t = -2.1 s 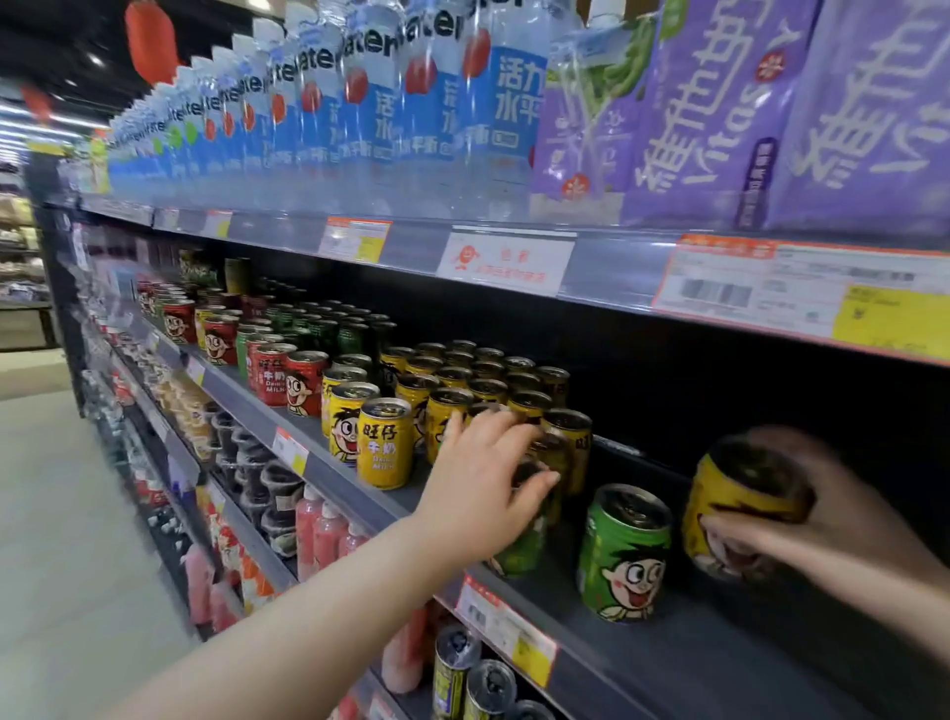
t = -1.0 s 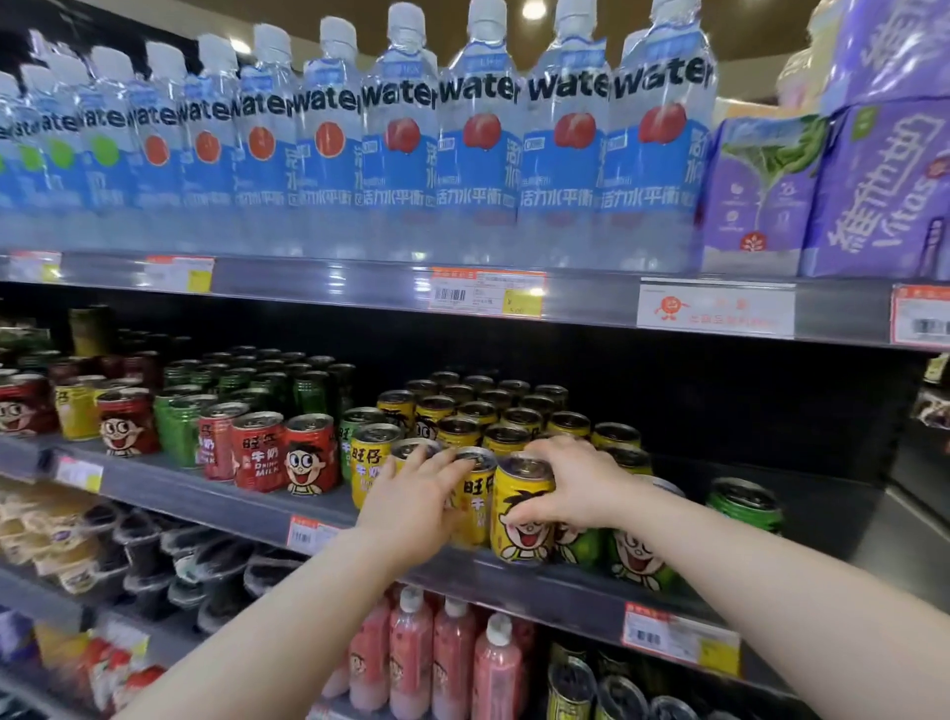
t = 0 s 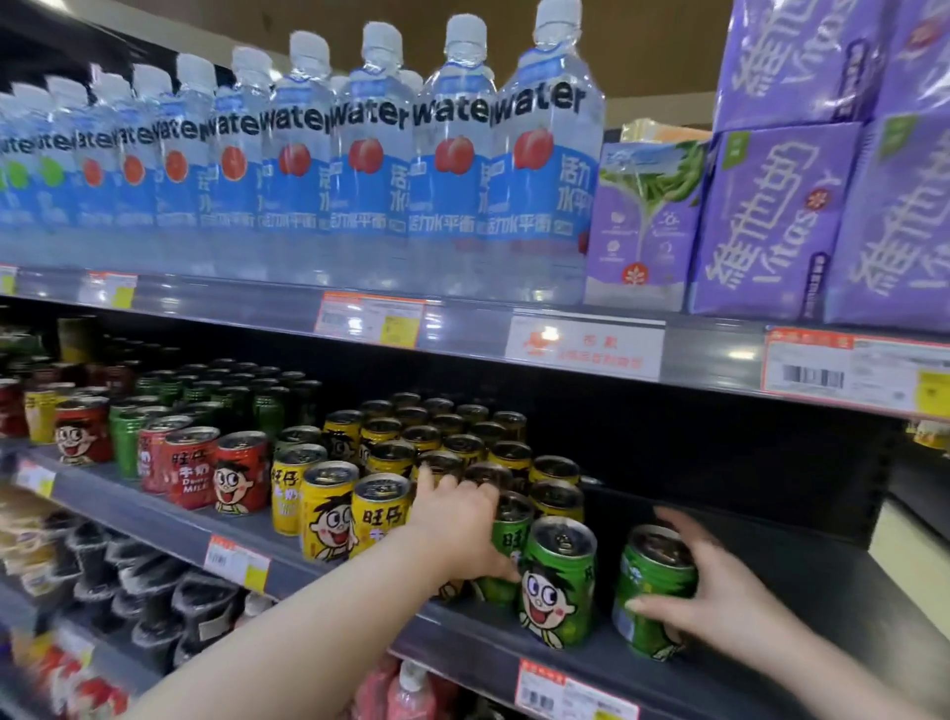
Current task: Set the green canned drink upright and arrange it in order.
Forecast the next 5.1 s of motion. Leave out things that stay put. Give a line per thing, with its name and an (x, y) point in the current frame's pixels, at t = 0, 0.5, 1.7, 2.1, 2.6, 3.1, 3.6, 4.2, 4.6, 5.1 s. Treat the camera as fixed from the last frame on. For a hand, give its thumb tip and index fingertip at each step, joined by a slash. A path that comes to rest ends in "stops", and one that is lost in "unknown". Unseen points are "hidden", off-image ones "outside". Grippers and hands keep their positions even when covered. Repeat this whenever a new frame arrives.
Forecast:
green drink can: (505, 549) (492, 474) outside outside outside outside outside (7, 412) (50, 414) (43, 411)
green drink can: (655, 591) (704, 511) outside outside (4, 416) (16, 407) (51, 416) (36, 414) stops
red drink can: (82, 429) (82, 429) (82, 429) (82, 429) (82, 429) (82, 429) (82, 429) (54, 387) (63, 372) (56, 362)
left hand: (522, 565)/(487, 491) (531, 484)/(485, 403) outside outside outside outside outside (5, 420)/(32, 370) (63, 421)/(84, 368) (68, 409)/(84, 371)
right hand: (624, 607)/(642, 505) (636, 513)/(654, 433) outside outside/(12, 390) (39, 445)/(85, 395) (44, 441)/(97, 396) (77, 439)/(135, 391) (29, 382)/(88, 350) (47, 366)/(95, 327) (35, 360)/(80, 323)

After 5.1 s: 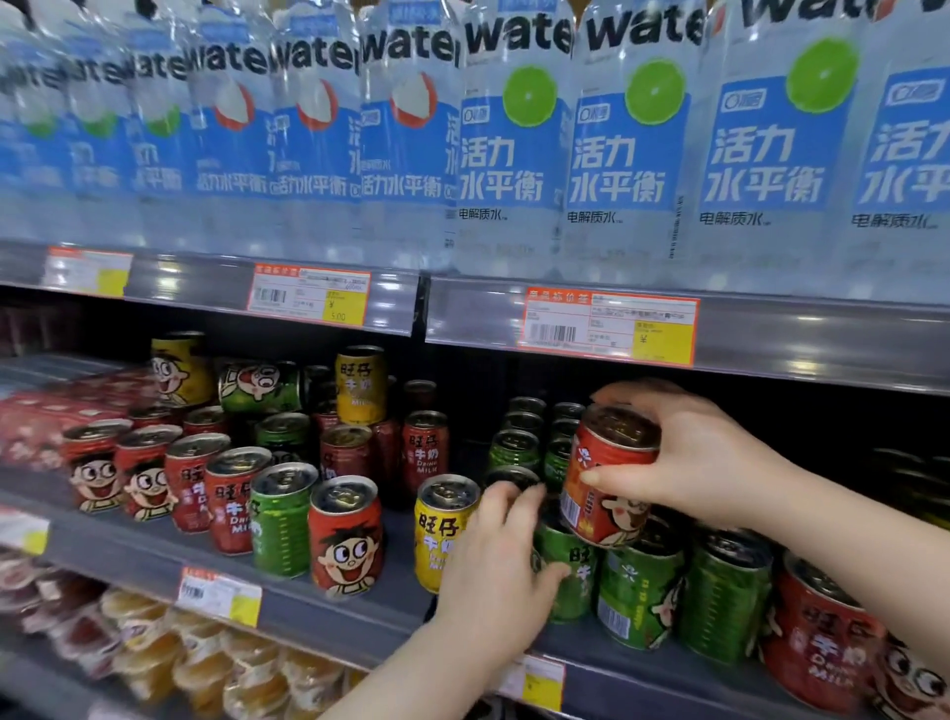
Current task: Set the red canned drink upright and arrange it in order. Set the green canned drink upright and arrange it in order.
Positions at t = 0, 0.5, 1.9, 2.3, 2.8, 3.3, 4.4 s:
red drink can: (610, 475) (403, 420) hidden hidden hidden hidden hidden
green drink can: (283, 518) (298, 505) (63, 542) (58, 475) (169, 447) outside (731, 497)
green drink can: (261, 386) (261, 386) (264, 386) (280, 387) (244, 398) outside outside
left hand: (570, 547)/(543, 467) (333, 533)/(315, 456) (93, 516)/(34, 438) (68, 463)/(25, 389) (175, 454)/(164, 367) outside/(551, 651) (793, 516)/(725, 406)
right hand: (577, 475)/(576, 388) (368, 418)/(399, 346) (260, 425)/(271, 371) (266, 419)/(291, 354) (212, 413)/(284, 344) outside/(805, 663) (912, 510)/outside

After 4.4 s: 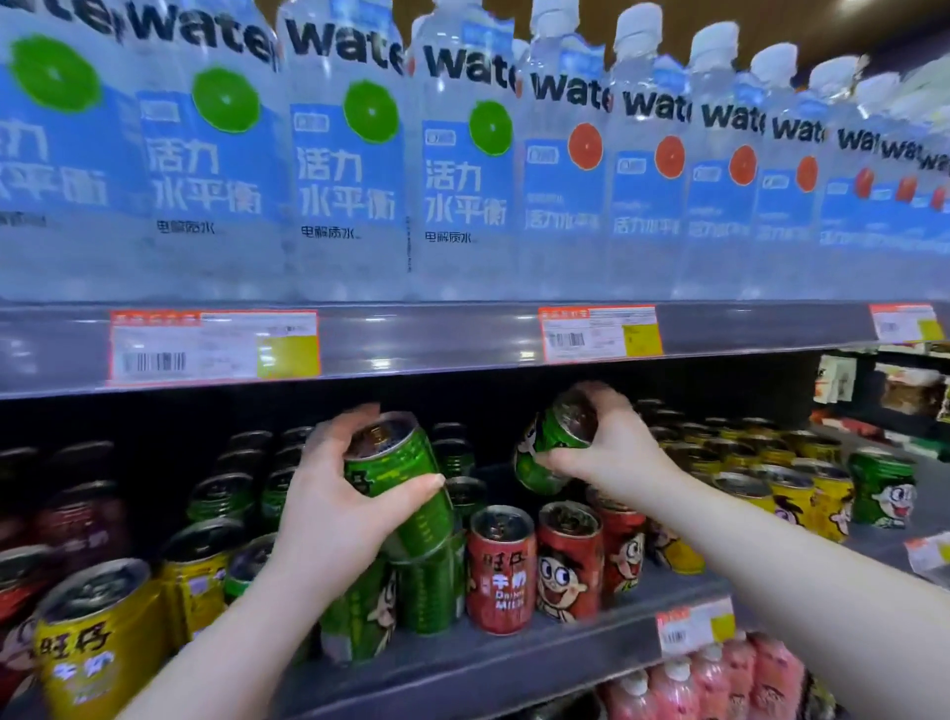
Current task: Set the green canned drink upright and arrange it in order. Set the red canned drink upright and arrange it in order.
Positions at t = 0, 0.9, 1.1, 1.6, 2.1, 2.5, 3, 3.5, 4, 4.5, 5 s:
green drink can: (401, 487) (491, 547) (515, 559) (546, 548) (508, 562) (476, 573) stops
green drink can: (555, 442) (511, 484) stops
red drink can: (502, 569) (510, 567) (516, 527) (612, 446) (626, 454) (657, 424) (418, 641) hidden outside outside outside
red drink can: (568, 560) (568, 560) (568, 560) (568, 560) (585, 561) (617, 521) outside hidden hidden hidden hidden
left hand: (441, 488)/(391, 404) (518, 559)/(443, 469) (540, 570)/(460, 475) (570, 547)/(497, 475) (615, 558)/(536, 497) (638, 524)/(566, 473) outside unknown
right hand: (535, 453)/(560, 386) (504, 579)/(477, 506) (504, 536)/(480, 470) (596, 451)/(583, 393) (612, 459)/(598, 394) (650, 406)/(652, 365) (387, 675)/(397, 558) unknown

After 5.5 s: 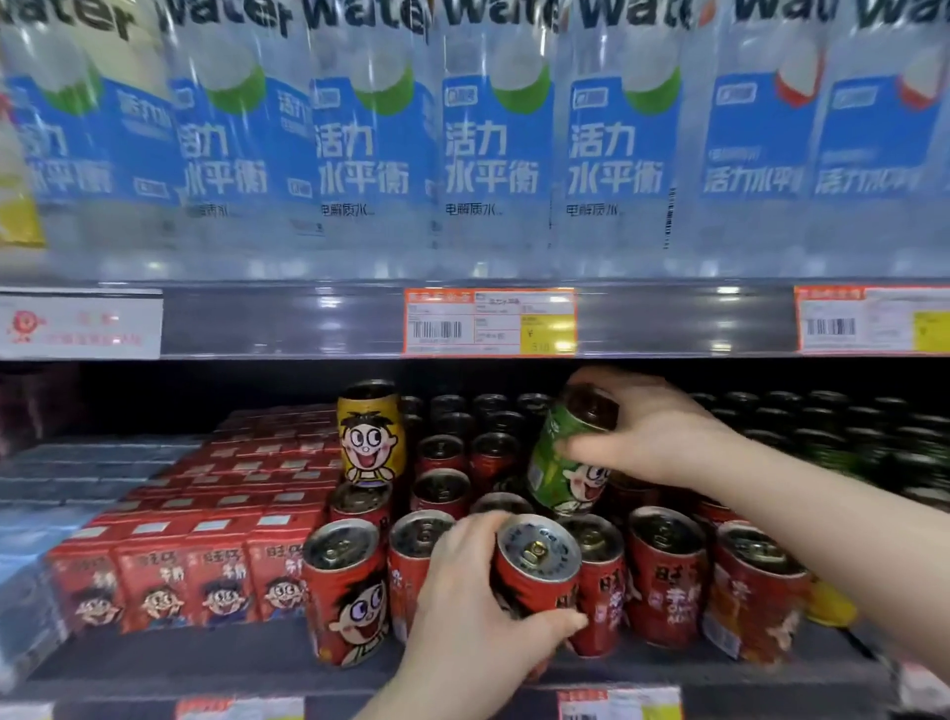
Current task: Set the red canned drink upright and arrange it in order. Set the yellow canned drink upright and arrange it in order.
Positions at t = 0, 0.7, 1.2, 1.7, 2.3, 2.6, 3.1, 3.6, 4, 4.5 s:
red drink can: (536, 586) (522, 572) (474, 593) stops
green drink can: (572, 450) (578, 482) (572, 529) (678, 583) outside hidden outside outside outside outside
yellow drink can: (371, 432) (371, 432) (376, 427) (490, 458) outside outside outside outside outside outside
left hand: (595, 627)/(537, 518) (557, 567)/(518, 461) (414, 428)/(335, 388) (534, 476)/(478, 392) outside outside outside outside outside outside
right hand: (549, 444)/(555, 399) (548, 478)/(554, 389) (535, 522)/(551, 418) (636, 570)/(653, 443) outside unknown

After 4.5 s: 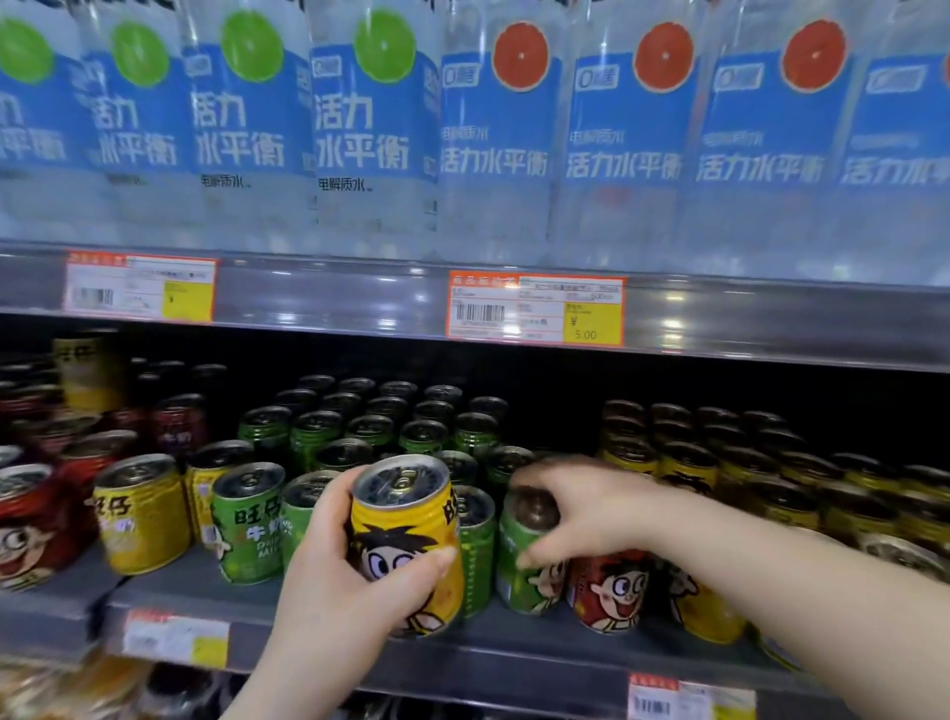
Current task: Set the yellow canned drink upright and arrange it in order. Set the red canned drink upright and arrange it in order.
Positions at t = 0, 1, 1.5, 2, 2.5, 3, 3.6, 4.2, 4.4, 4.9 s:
yellow drink can: (405, 545) (654, 563) (637, 577) stops
red drink can: (609, 586) (806, 500) (806, 494) (766, 484) (770, 478) (509, 510) outside outside outside outside
green drink can: (645, 490) (645, 490) (638, 495) (631, 500) (625, 443) (343, 542) outside outside outside outside
left hand: (452, 578)/(406, 470) (698, 586)/(646, 495) (668, 475)/(632, 426) (676, 512)/(655, 483) (650, 412)/(625, 404) (362, 486)/(329, 477) outside outside outside outside
right hand: (512, 555)/(498, 475) (780, 505)/(733, 393) (771, 493)/(728, 392) (707, 481)/(715, 383) (704, 479)/(745, 407) (450, 517)/(476, 407) outside outside outside outside/(20, 393)

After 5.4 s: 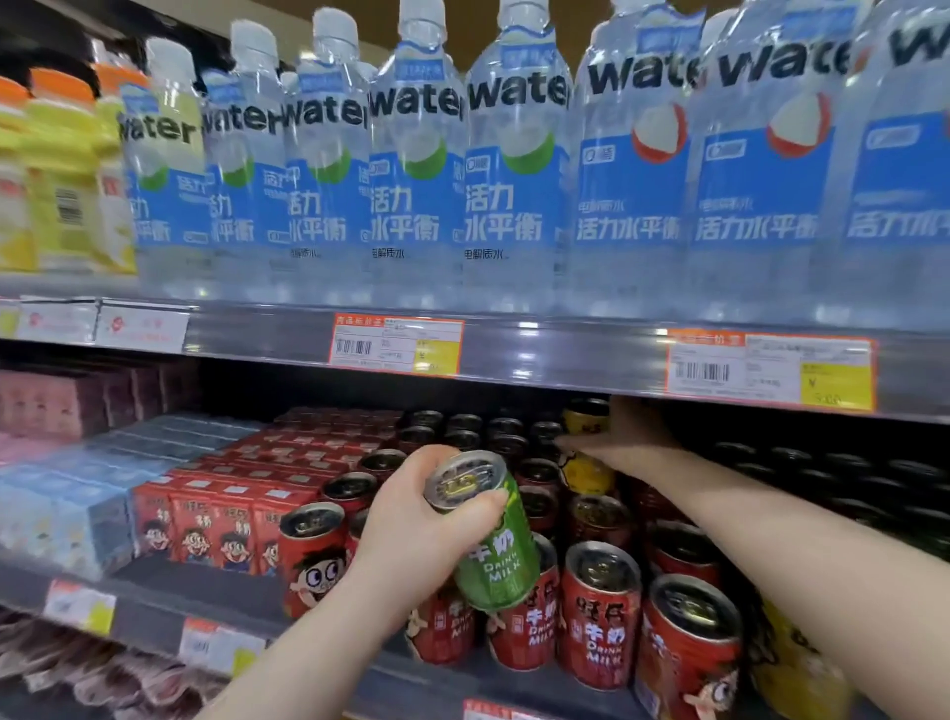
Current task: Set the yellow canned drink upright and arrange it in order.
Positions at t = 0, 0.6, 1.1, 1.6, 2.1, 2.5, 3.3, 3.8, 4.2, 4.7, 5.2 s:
green drink can: (484, 530) (584, 627) outside outside outside outside outside outside (944, 695) (902, 669) (902, 669)
yellow drink can: (588, 445) (740, 513) outside outside outside outside hidden hidden hidden hidden hidden
yellow drink can: (870, 609) (870, 609) (870, 609) (870, 609) (870, 609) (870, 609) (870, 609) (865, 569) outside outside outside
yellow drink can: (799, 665) (799, 665) (799, 665) (799, 665) (799, 665) (799, 665) (799, 665) (799, 665) (799, 665) (799, 665) (803, 609)
left hand: (501, 501)/(488, 473) (613, 597)/(593, 551) outside outside outside outside outside outside outside/(898, 575) (881, 560)/(825, 510) (816, 584)/(740, 510)
right hand: (553, 439)/(591, 391) (697, 496)/(749, 407) outside outside outside outside outside/(941, 546) (853, 595)/(823, 504) (946, 539)/(919, 432) outside/(936, 436) (946, 539)/(923, 449)

